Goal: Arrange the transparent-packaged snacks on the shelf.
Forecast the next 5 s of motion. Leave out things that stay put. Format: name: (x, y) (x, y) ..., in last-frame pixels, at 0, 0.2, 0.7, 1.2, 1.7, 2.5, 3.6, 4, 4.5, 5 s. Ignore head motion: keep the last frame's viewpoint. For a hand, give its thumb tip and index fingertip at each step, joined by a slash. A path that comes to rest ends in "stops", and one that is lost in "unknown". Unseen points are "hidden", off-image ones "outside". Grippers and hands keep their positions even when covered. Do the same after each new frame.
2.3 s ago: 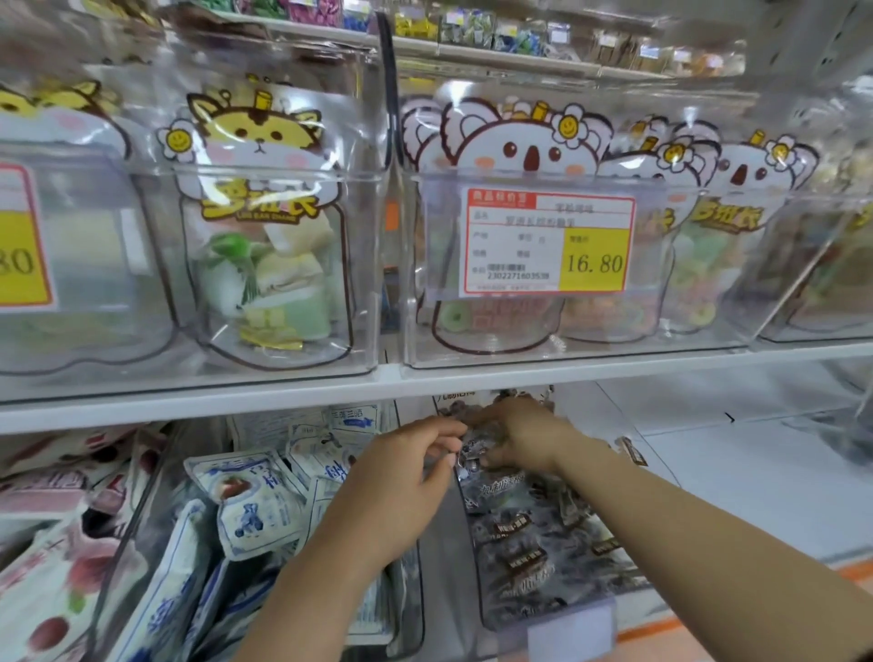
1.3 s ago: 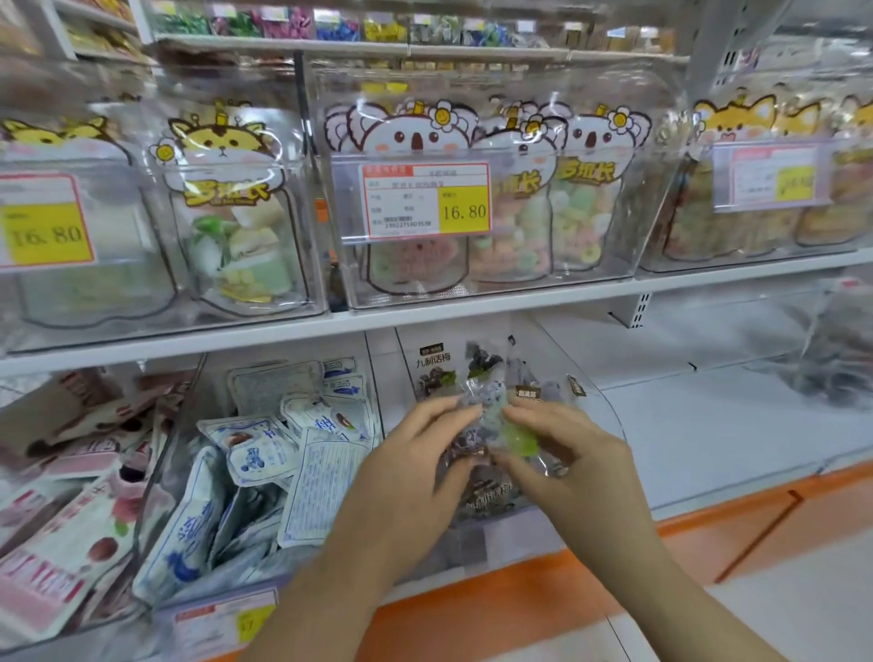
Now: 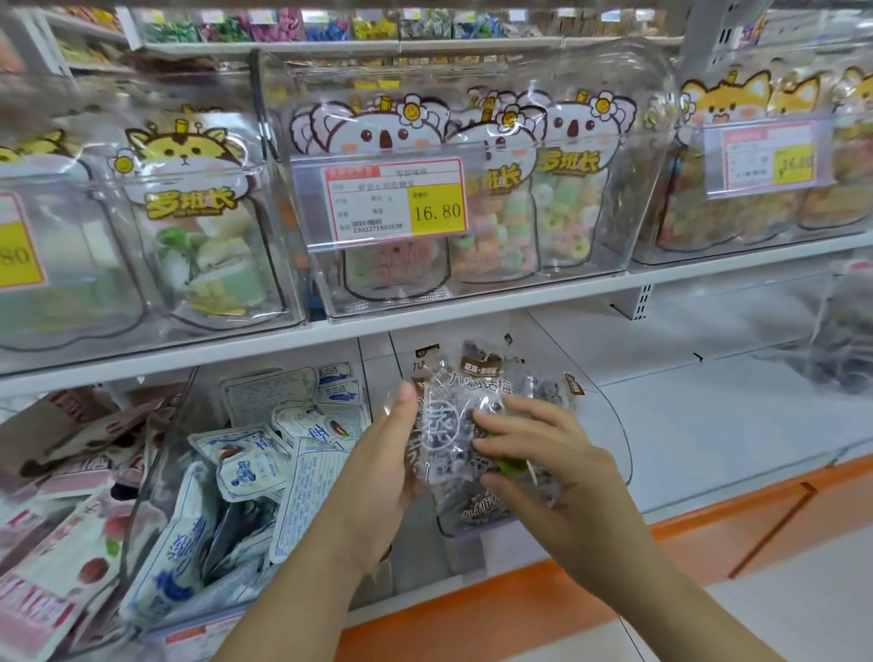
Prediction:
clear packet of dried plums: (461, 426) (451, 414) (428, 408) (338, 380) stops
left hand: (426, 385)/(457, 392) (466, 423)/(416, 359) (447, 425)/(431, 391) (354, 351)/(332, 354) (347, 345)/(333, 335) (352, 345)/(337, 336) (353, 348)/(339, 333) (351, 349)/(335, 333) (350, 349)/(337, 332) (355, 354)/(342, 346)
right hand: (483, 473)/(467, 428) (476, 475)/(456, 433) (450, 475)/(446, 391) (446, 377)/(438, 362) (437, 433)/(434, 381) (435, 430)/(441, 401) (436, 449)/(425, 392) (431, 453)/(425, 388) (433, 396)/(447, 393) (464, 380)/(457, 363)

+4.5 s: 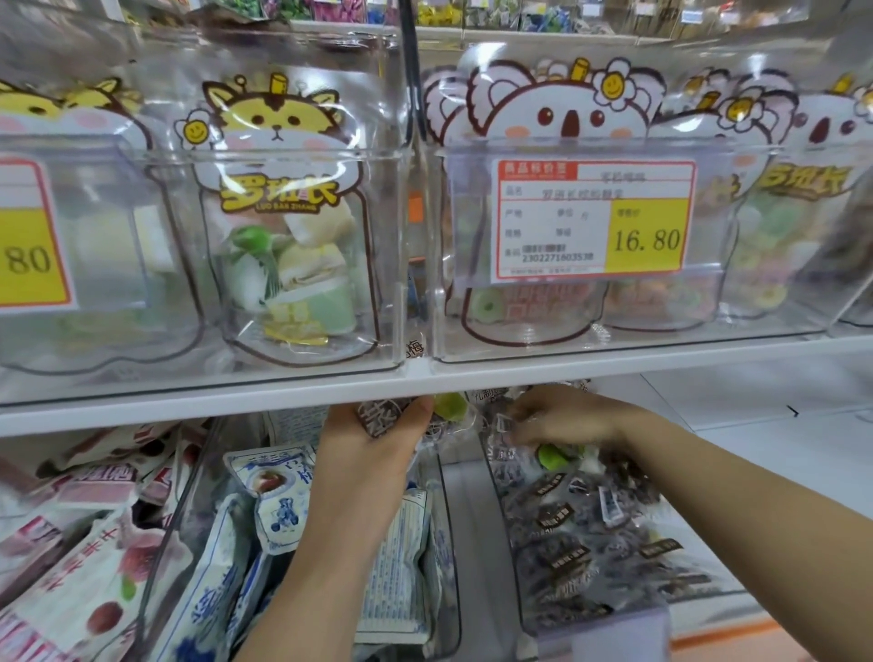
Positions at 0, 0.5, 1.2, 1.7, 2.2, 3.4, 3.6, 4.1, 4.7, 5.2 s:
clear packet of dried plums: (416, 414) (419, 418) (415, 414) (412, 419) (411, 424) (412, 422) (409, 422) (559, 547) (655, 577) (530, 457)
left hand: (432, 385)/(415, 362) (436, 391)/(419, 378) (433, 390)/(414, 378) (429, 396)/(408, 387) (433, 394)/(387, 380) (426, 390)/(385, 377) (422, 391)/(370, 376) (574, 550)/(519, 464) (667, 605)/(620, 470) (493, 464)/(521, 446)
right hand: (502, 435)/(513, 431) (544, 423)/(536, 401) (507, 409)/(528, 412) (507, 443)/(500, 399) (511, 463)/(488, 408) (506, 426)/(505, 390) (497, 421)/(518, 396) (617, 552)/(581, 426) (650, 571)/(632, 504) (534, 463)/(510, 419)

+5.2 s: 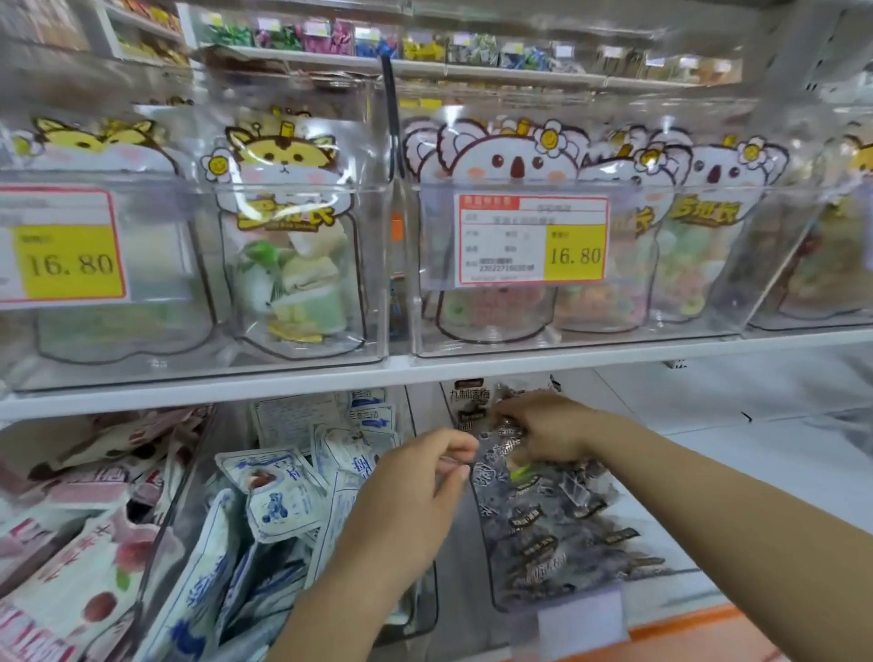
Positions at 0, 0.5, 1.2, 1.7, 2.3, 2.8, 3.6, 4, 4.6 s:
clear packet of dried plums: (502, 455) (497, 457) (499, 457) (477, 456) (493, 447) hidden hidden hidden hidden
bunch of clear dried plum packets: hidden hidden hidden hidden (556, 461) (558, 467) (632, 432) (633, 411) (701, 419)
left hand: (466, 455)/(490, 438) (453, 456)/(477, 437) (459, 467)/(496, 456) (443, 467)/(452, 494) (459, 437)/(481, 434) (465, 430)/(469, 430) (540, 403)/(538, 409) (617, 418)/(587, 400) (578, 409)/(552, 410)
right hand: (506, 461)/(485, 422) (497, 480)/(468, 429) (491, 472)/(474, 428) (466, 470)/(452, 420) (565, 438)/(555, 407) (599, 469)/(555, 429) (657, 398)/(652, 412) (692, 408)/(659, 409) (708, 401)/(705, 415)

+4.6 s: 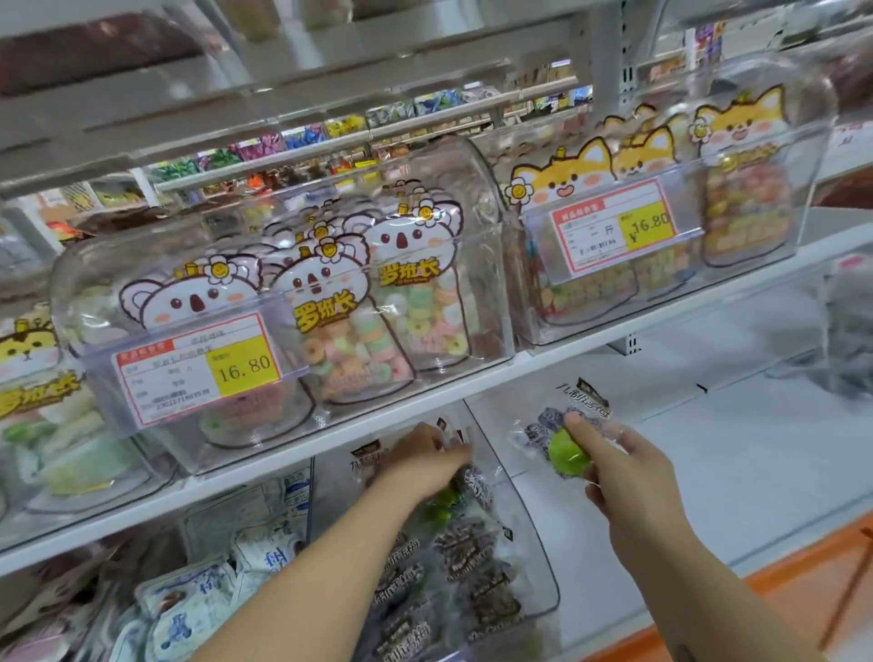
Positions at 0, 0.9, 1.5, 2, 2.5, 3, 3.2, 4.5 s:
bunch of clear dried plum packets: (566, 430) (548, 457) (564, 451) (577, 445) (522, 465) (561, 436) (582, 422) (475, 518)
clear packet of dried plums: hidden (479, 566) (490, 581) (445, 509) hidden hidden hidden hidden
clear packet of dried plums: hidden hidden hidden hidden hidden hidden (445, 480) (415, 560)
left hand: (477, 443)/(455, 450) (469, 551)/(460, 484) (484, 589)/(520, 531) (451, 502)/(435, 476) (525, 483)/(500, 459) (480, 438)/(472, 417) (439, 456)/(446, 438) (426, 482)/(435, 494)
right hand: (564, 411)/(573, 424) (552, 441)/(556, 455) (564, 434)/(565, 440) (580, 440)/(590, 459) (520, 485)/(517, 474) (553, 448)/(567, 418) (571, 425)/(595, 406) (484, 564)/(481, 524)

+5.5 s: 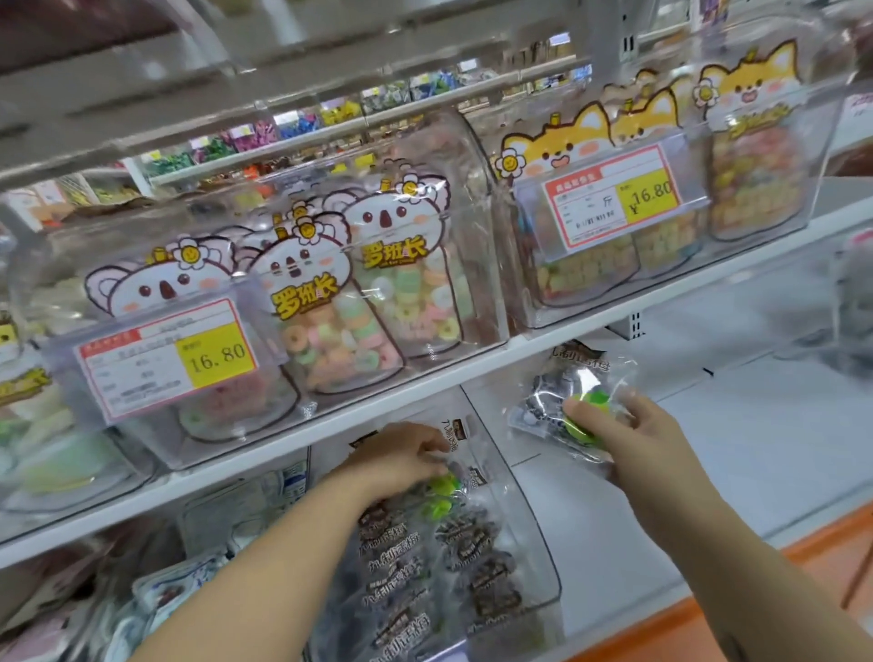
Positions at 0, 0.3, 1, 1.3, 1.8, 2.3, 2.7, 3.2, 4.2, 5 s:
bunch of clear dried plum packets: (570, 403) (574, 406) (563, 410) (572, 402) (537, 422) (591, 411) (580, 403) (567, 403) (568, 406) (560, 407)
clear packet of dried plums: (443, 471) (448, 466) (451, 468) (440, 466) (468, 475) hidden hidden hidden hidden hidden
clear packet of dried plums: hidden hidden hidden hidden hidden (452, 486) (452, 486) (453, 491) (435, 445) (440, 441)
left hand: (447, 464)/(451, 441) (457, 492)/(452, 447) (461, 493)/(451, 453) (455, 438)/(443, 418) (480, 462)/(439, 424) (440, 439)/(454, 415) (462, 478)/(462, 444) (460, 501)/(468, 457) (423, 416)/(420, 424) (420, 428)/(431, 426)
right hand: (561, 399)/(582, 378) (562, 403)/(591, 380) (545, 413)/(572, 394) (560, 404)/(571, 397) (548, 420)/(524, 411) (588, 394)/(594, 411) (573, 397)/(578, 394) (554, 397)/(563, 396) (554, 401)/(563, 400) (545, 405)/(552, 403)

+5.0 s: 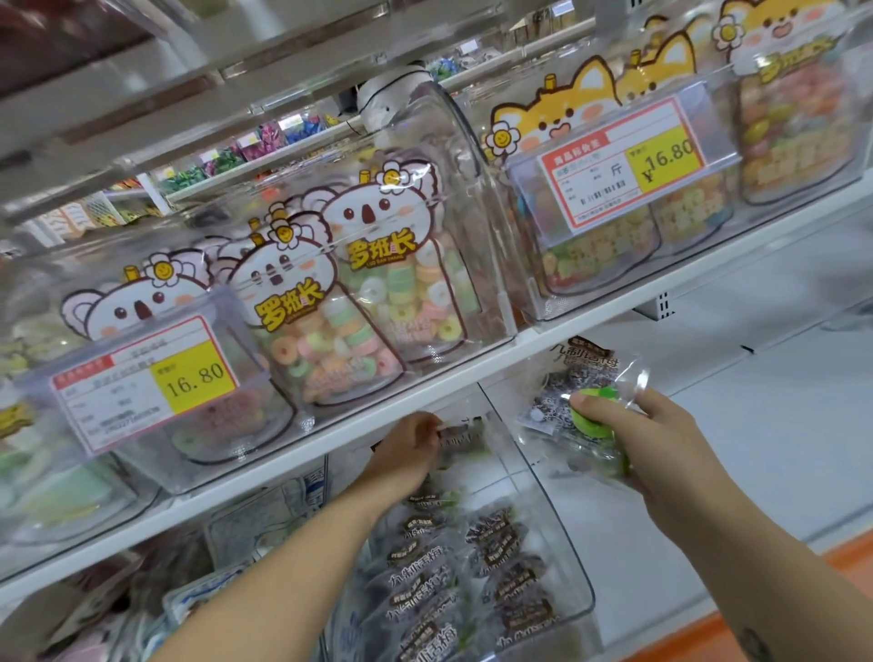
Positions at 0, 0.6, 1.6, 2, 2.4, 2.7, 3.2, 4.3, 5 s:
bunch of clear dried plum packets: (581, 403) (595, 399) (584, 400) (586, 403) (583, 404) (577, 407) (583, 402) (586, 400) (606, 399)
clear packet of dried plums: (457, 444) (473, 456) (468, 448) (471, 463) (470, 466) (473, 465) (471, 472) (464, 443) (456, 440)
left hand: (436, 430)/(448, 427) (471, 423)/(468, 395) (439, 440)/(454, 398) (446, 489)/(464, 412) (447, 485)/(459, 428) (472, 501)/(468, 425) (442, 513)/(462, 433) (455, 430)/(445, 391) (460, 470)/(459, 467)
right hand: (565, 401)/(573, 398) (577, 396)/(586, 393) (567, 398)/(585, 380) (573, 402)/(587, 403) (567, 401)/(581, 400) (561, 405)/(578, 407) (559, 396)/(578, 384) (568, 398)/(580, 391) (593, 395)/(602, 392)

